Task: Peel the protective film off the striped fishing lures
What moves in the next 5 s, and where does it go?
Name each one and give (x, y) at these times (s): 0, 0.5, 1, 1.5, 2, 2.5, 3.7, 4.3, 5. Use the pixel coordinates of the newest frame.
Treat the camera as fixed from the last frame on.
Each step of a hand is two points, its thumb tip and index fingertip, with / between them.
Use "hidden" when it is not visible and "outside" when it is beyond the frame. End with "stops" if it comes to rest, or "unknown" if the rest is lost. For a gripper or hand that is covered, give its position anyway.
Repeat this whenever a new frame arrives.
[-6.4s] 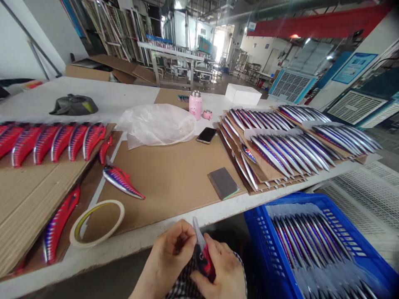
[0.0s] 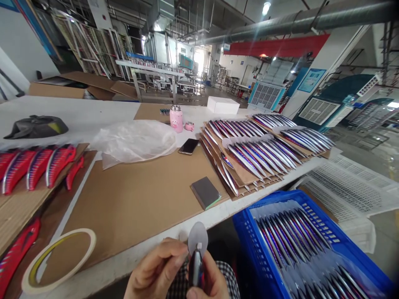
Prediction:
red and purple striped fishing lure: (197, 267) (195, 274) (197, 275) (198, 271) (197, 271) (198, 270) (197, 271) (197, 274) (201, 274)
right hand: outside/(194, 248) outside/(190, 252) (185, 295)/(195, 253) (186, 291)/(198, 250) (197, 297)/(198, 251) (198, 292)/(200, 251) (198, 294)/(198, 251) outside/(196, 254) (199, 294)/(197, 255)

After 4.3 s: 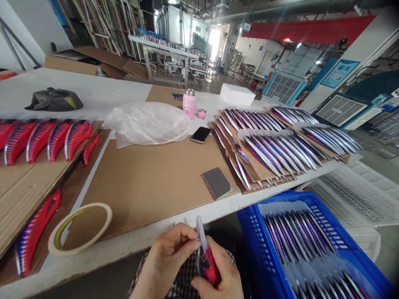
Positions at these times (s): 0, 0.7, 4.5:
left hand: (197, 243)/(196, 244) (198, 243)/(194, 254) unknown

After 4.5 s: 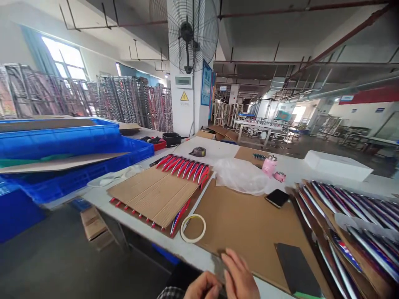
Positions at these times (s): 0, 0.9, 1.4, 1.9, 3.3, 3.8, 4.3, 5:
roll of masking tape: (193, 228) (232, 279) (251, 278) (254, 275) (269, 236) stops
red and purple striped fishing lure: (204, 174) (204, 174) (204, 174) (204, 174) hidden (219, 250) (221, 272) (222, 276)

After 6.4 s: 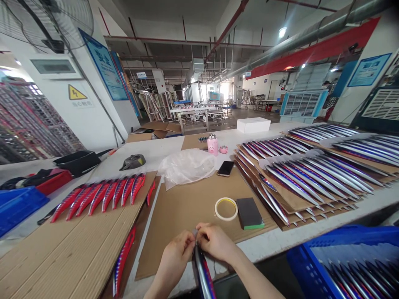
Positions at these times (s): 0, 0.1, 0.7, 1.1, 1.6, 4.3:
roll of masking tape: (226, 208) (226, 208) (226, 208) (226, 208) (226, 208) (227, 259)
red and purple striped fishing lure: (204, 272) (204, 272) (203, 272) (203, 272) (204, 272) (235, 206)
right hand: (203, 240)/(200, 248) (202, 240)/(199, 248) (202, 239)/(196, 247) (202, 242)/(196, 240) (203, 240)/(199, 246) (235, 271)/(225, 268)

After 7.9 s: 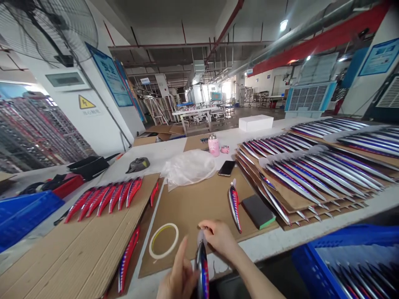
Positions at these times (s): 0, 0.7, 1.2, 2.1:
red and purple striped fishing lure: (202, 270) (211, 273) stops
left hand: (193, 259)/(188, 232) (200, 238)/(195, 218) (197, 238)/(200, 237) (200, 239)/(204, 237)
right hand: (208, 231)/(198, 228) (210, 238)/(203, 243) stops

